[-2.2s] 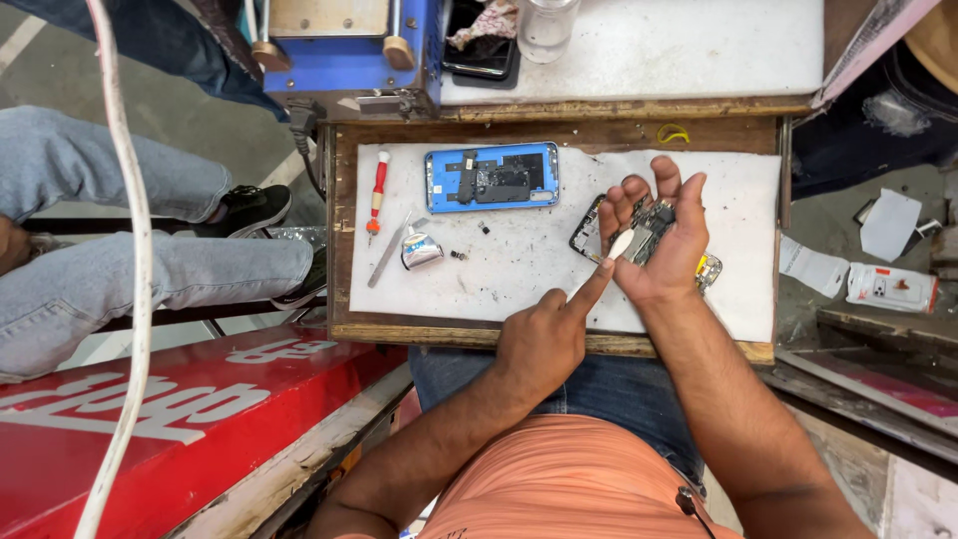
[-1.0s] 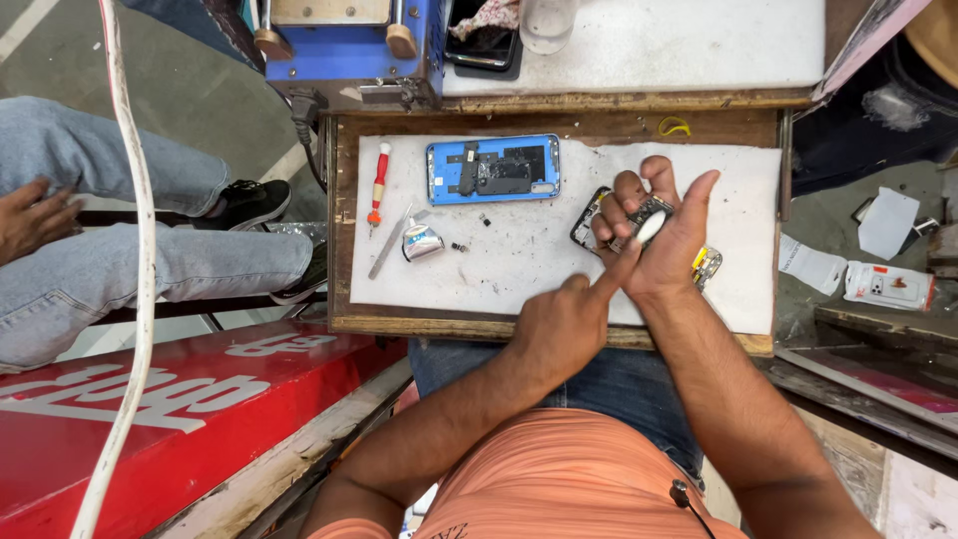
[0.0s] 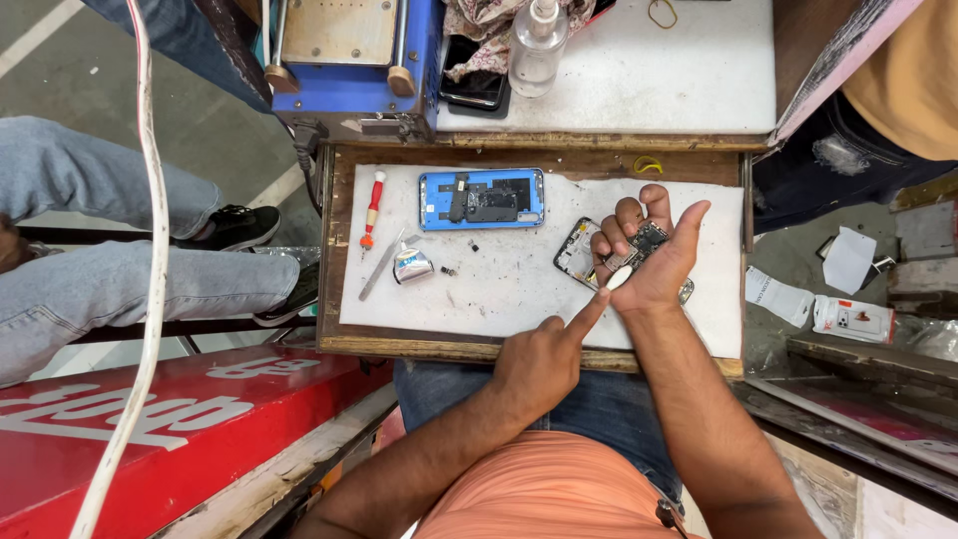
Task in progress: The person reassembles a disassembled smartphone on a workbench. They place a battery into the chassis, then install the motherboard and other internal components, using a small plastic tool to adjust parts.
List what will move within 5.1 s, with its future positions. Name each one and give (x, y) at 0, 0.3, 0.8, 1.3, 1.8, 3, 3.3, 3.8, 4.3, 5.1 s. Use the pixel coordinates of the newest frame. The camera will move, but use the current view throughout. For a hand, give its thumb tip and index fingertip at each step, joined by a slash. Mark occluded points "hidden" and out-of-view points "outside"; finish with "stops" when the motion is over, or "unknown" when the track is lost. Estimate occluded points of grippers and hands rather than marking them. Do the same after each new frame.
white toothbrush: (600, 296) (616, 263) (557, 254) (565, 210) (596, 285) (575, 256) (574, 247) (568, 248) (598, 290) (607, 278)
phone motherboard: (635, 249) (615, 244) (611, 251) (586, 253) (621, 238) (629, 244) (626, 246) (622, 246) (623, 247) (610, 253)
left hand: (578, 337)/(607, 286) (590, 312)/(619, 263) (577, 289)/(551, 238) (566, 246)/(567, 173) (560, 305)/(593, 268) (552, 305)/(589, 264) (556, 308)/(589, 265) (559, 310)/(588, 267) (564, 314)/(598, 271) (571, 320)/(607, 275)
right hand: (710, 200)/(643, 205) (693, 203)/(621, 212) (641, 209)/(630, 173) (641, 198)/(584, 197) (693, 203)/(645, 200) (704, 204)/(652, 211) (706, 205)/(651, 214) (704, 205)/(650, 215) (703, 205)/(647, 214) (689, 211)/(628, 221)

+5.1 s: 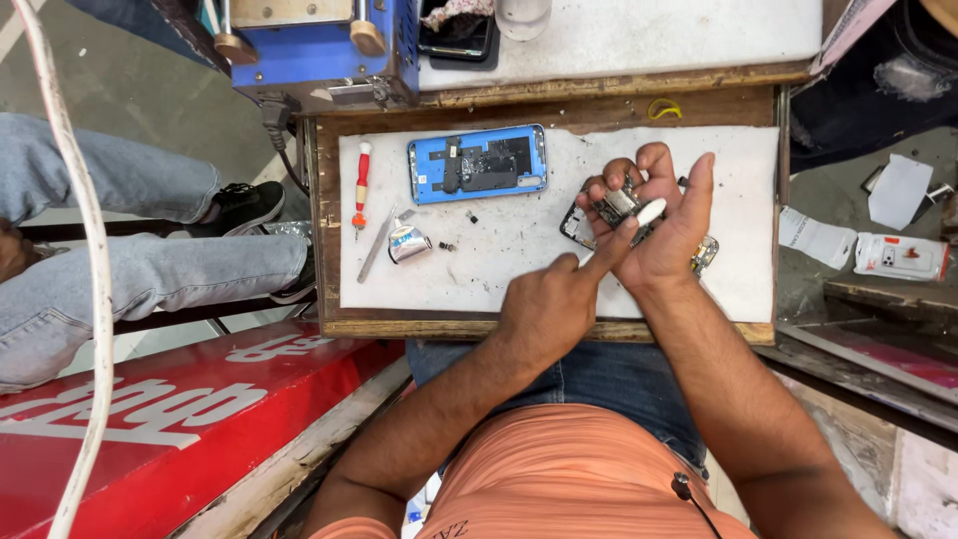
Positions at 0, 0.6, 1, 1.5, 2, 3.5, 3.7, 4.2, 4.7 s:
white toothbrush: (623, 237) (604, 233) (569, 270) (563, 212) (600, 213) (546, 219) (523, 215) (508, 212) (513, 221)
phone motherboard: (626, 210) (624, 210) (635, 208) (599, 206) (627, 217) (598, 217) (581, 219) (566, 218) (570, 227)
left hand: (586, 283)/(622, 234) (583, 276)/(614, 226) (563, 293)/(559, 248) (601, 243)/(583, 217) (601, 244)/(598, 195) (571, 243)/(575, 244) (551, 239)/(558, 239) (537, 235)/(543, 239) (540, 240)/(545, 245)
right hand: (714, 155)/(645, 172) (705, 152)/(640, 169) (723, 152)/(663, 164) (653, 169)/(629, 160) (681, 157)/(623, 177) (638, 167)/(581, 172) (619, 176)/(579, 167) outside outside

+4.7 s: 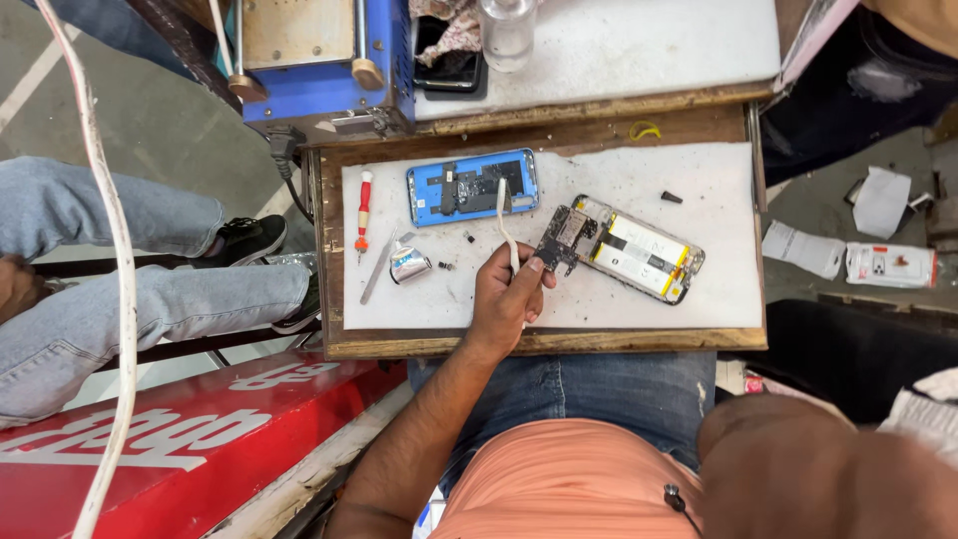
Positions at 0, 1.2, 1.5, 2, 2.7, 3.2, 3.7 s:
white toothbrush: (507, 237) (514, 229) (528, 233) (550, 245) (494, 251) (386, 221) (354, 192)
phone motherboard: (563, 240) (570, 228) (578, 219) (586, 227) (589, 232) (579, 242) (578, 249)
phone chassis with battery: (636, 250) (636, 250) (636, 250) (636, 250) (640, 220) (657, 212) (657, 212)
left hand: (535, 253)/(540, 258) (541, 250)/(548, 251) (526, 255)/(521, 226) (535, 285)/(552, 235) (486, 274)/(483, 242) (395, 266)/(374, 229) (376, 221)/(354, 191)
right hand: (892, 512)/(782, 534) (612, 213)/(584, 177) (587, 224)/(582, 186) (585, 232)/(573, 210) (597, 242)/(582, 206) (576, 259)/(577, 208) (568, 276)/(563, 219)

